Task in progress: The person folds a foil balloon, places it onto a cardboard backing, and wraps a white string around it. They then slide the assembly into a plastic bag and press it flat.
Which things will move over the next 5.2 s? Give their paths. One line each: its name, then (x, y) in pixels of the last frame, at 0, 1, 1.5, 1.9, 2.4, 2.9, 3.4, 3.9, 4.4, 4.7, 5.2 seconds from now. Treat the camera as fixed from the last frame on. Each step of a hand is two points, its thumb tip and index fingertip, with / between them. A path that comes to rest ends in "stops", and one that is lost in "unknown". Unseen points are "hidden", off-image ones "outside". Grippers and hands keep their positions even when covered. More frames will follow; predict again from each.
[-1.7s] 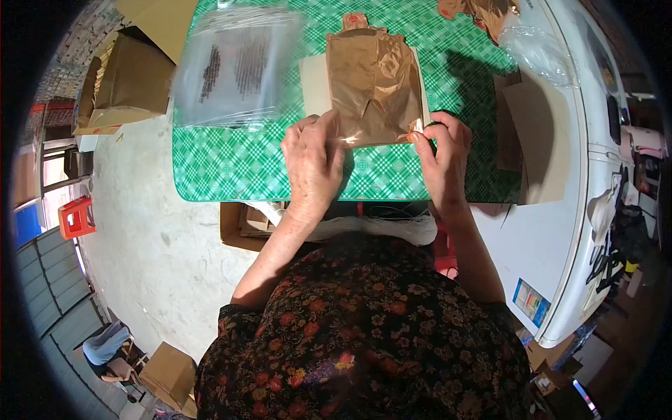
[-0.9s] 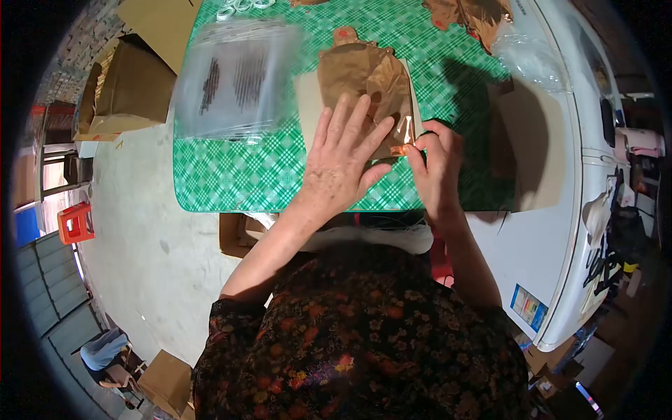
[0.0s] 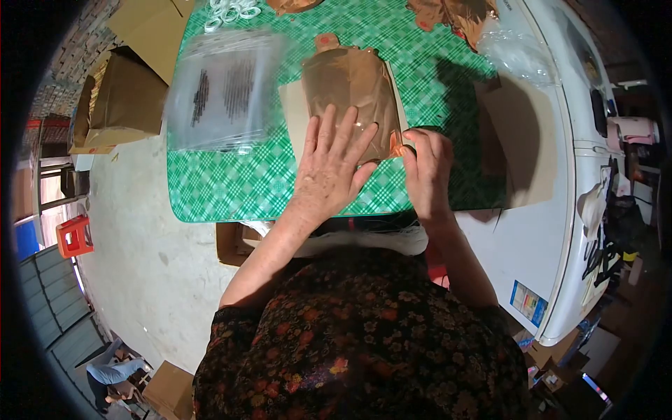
copper foil balloon: (350, 103) (357, 109) (363, 122) (362, 121) (362, 120) (361, 120) (358, 95) (360, 129) (365, 118) stops
cardboard backing card: (294, 110) (294, 110) (305, 128) stops
left hand: (371, 167)/(374, 126) (372, 169)/(378, 131) (377, 177)/(379, 137) (377, 177)/(378, 137) (379, 179)/(380, 136) (381, 181)/(384, 142) (381, 183)/(371, 150) (383, 182)/(384, 142) unknown
right hand: (405, 150)/(408, 134) (413, 165)/(407, 155) (409, 196)/(401, 183) (395, 128)/(403, 127) (396, 96)/(399, 109) (394, 86)/(395, 91) (350, 146)/(326, 117) (341, 88)/(329, 58) (359, 89)/(382, 73) (358, 83)/(370, 78) (359, 67)/(361, 66)

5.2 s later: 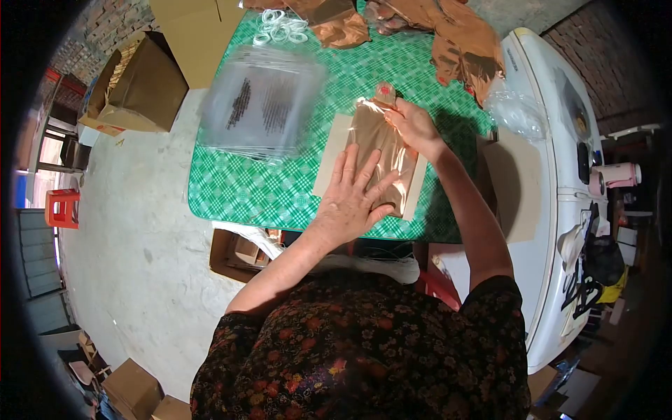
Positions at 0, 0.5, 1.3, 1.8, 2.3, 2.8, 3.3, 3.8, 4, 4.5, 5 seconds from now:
copper foil balloon: (383, 152) (396, 118) (379, 206) (373, 203) (376, 205) (378, 209) (380, 207) (377, 209) (378, 215) (379, 218) (375, 211)
cardboard backing card: (334, 153) (389, 141) (375, 194) (368, 191) (369, 190) (368, 191) (369, 189) (368, 191) (373, 197) (374, 199) (370, 194)
left hand: (393, 210)/(397, 171) (350, 180)/(332, 129) (389, 157)/(406, 131) (380, 175)/(402, 154) (386, 191)/(406, 166) (384, 190)/(405, 167) (386, 191)/(406, 169) (384, 195)/(406, 174) (387, 203)/(411, 184) (391, 207)/(416, 185) (376, 195)/(394, 165)
right hand: (386, 110)/(386, 109) (413, 104)/(415, 96) (374, 252)/(375, 240) (374, 248)/(373, 240) (373, 246)/(373, 237) (400, 244)/(411, 216) (398, 242)/(412, 209) (397, 249)/(411, 212) (411, 247)/(420, 214) (398, 208)/(422, 168) (395, 196)/(414, 156)

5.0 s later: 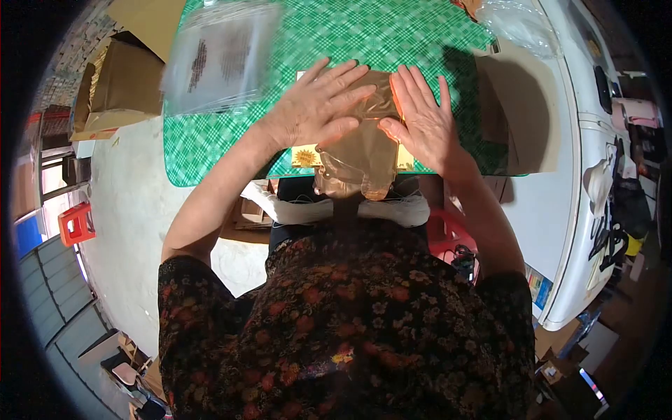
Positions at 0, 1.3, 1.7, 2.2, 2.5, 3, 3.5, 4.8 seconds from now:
copper foil balloon: (357, 142) (364, 131) (362, 129) (362, 132) (361, 133) (360, 129) stops
cardboard backing card: (352, 124) (355, 117) (359, 118) (385, 184) (494, 176) (408, 35) (374, 23) (352, 6)
right hand: (382, 123)/(397, 74) (401, 178)/(402, 159) (402, 175)/(399, 152) (425, 224)/(423, 216) (560, 200)/(566, 191) (489, 34)/(496, 29) (432, 13)/(429, 10) (402, 99)/(412, 103)

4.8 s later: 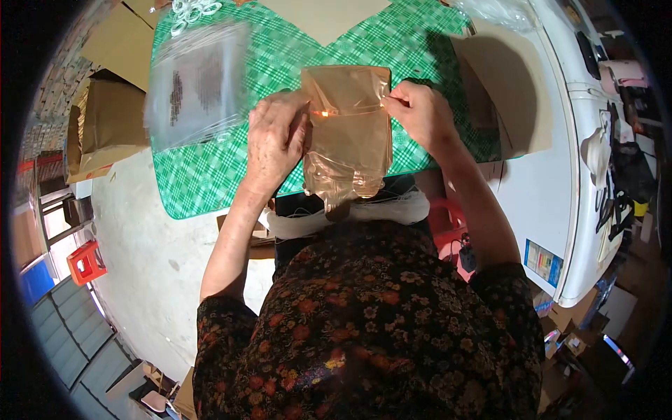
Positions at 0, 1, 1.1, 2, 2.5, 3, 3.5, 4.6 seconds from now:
cardboard backing card: (323, 10) (323, 10) (323, 10) (323, 10) (323, 10) (323, 10) (323, 10) (326, 30)
coil of white string: (211, 8) (211, 8) (211, 8) (211, 8) (211, 8) (211, 8) (217, 13) outside
left hand: (302, 117)/(306, 95) (344, 113)/(362, 86) (344, 113)/(362, 86) (340, 111)/(353, 80) (341, 117)/(348, 85) stops
right hand: (383, 100)/(394, 101) (381, 98)/(394, 88) (372, 98)/(390, 72) (359, 115)/(371, 65) (328, 38)/(310, 14) (266, 3)/(265, 3) (222, 9)/(224, 5) (356, 15)/outside

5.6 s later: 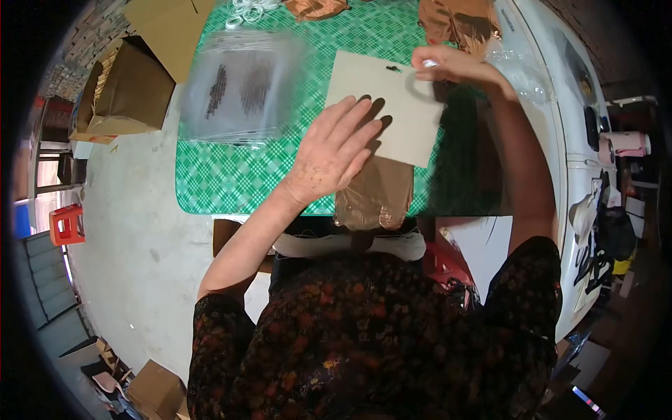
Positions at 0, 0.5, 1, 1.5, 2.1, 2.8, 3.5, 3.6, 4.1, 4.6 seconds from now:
copper foil balloon: (375, 184) (375, 184) (375, 184) (375, 184) (386, 196) (388, 195) (389, 196) (389, 196) (387, 200) (378, 204)
cardboard backing card: (386, 108) (377, 128) stops
coil of white string: (428, 64) (415, 77) (391, 129) (397, 129) stops
left hand: (365, 152)/(379, 121) (364, 156)/(380, 136) (367, 157)/(379, 138) (351, 164)/(364, 151) (381, 237)/(398, 198) (382, 220)/(402, 196) (386, 220)/(402, 195) (387, 220)/(402, 195) (368, 241)/(393, 201) (335, 221)/(364, 189)
right hand: (418, 76)/(424, 70) (404, 86)/(406, 82) (390, 118)/(392, 110) (421, 212)/(419, 198) (419, 212)/(416, 194) (419, 214)/(417, 194) (418, 209)/(417, 202) (416, 209)/(416, 200) (412, 217)/(410, 192) (414, 214)/(409, 193)

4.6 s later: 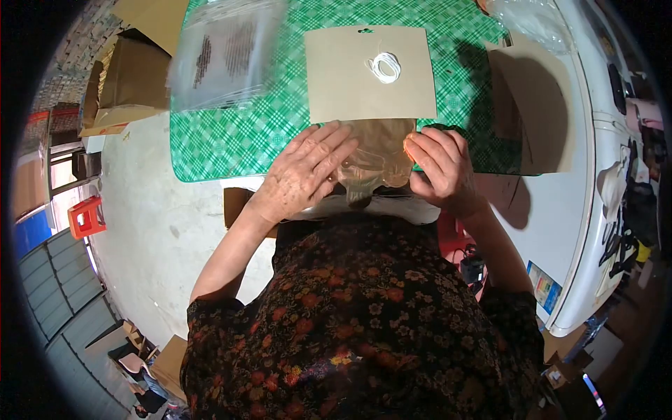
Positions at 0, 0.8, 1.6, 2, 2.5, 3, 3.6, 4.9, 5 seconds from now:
copper foil balloon: (374, 155) (377, 149) (370, 98) (370, 148) (369, 159) (367, 164) (370, 161) (377, 104) (375, 104)
left hand: (329, 177)/(357, 139) (338, 159)/(353, 138) (343, 130)/(329, 110) (339, 149)/(347, 109) (337, 141)/(346, 119) (337, 148)/(344, 120) (339, 154)/(345, 125) (344, 113)/(333, 110) (343, 108)/(331, 95)
right hand: (419, 169)/(412, 143) (413, 161)/(415, 144) (415, 111)/(425, 119) (416, 142)/(412, 131) (408, 145)/(403, 122) (411, 152)/(419, 113) (418, 153)/(407, 134) (409, 123)/(416, 123) (408, 121)/(415, 122)

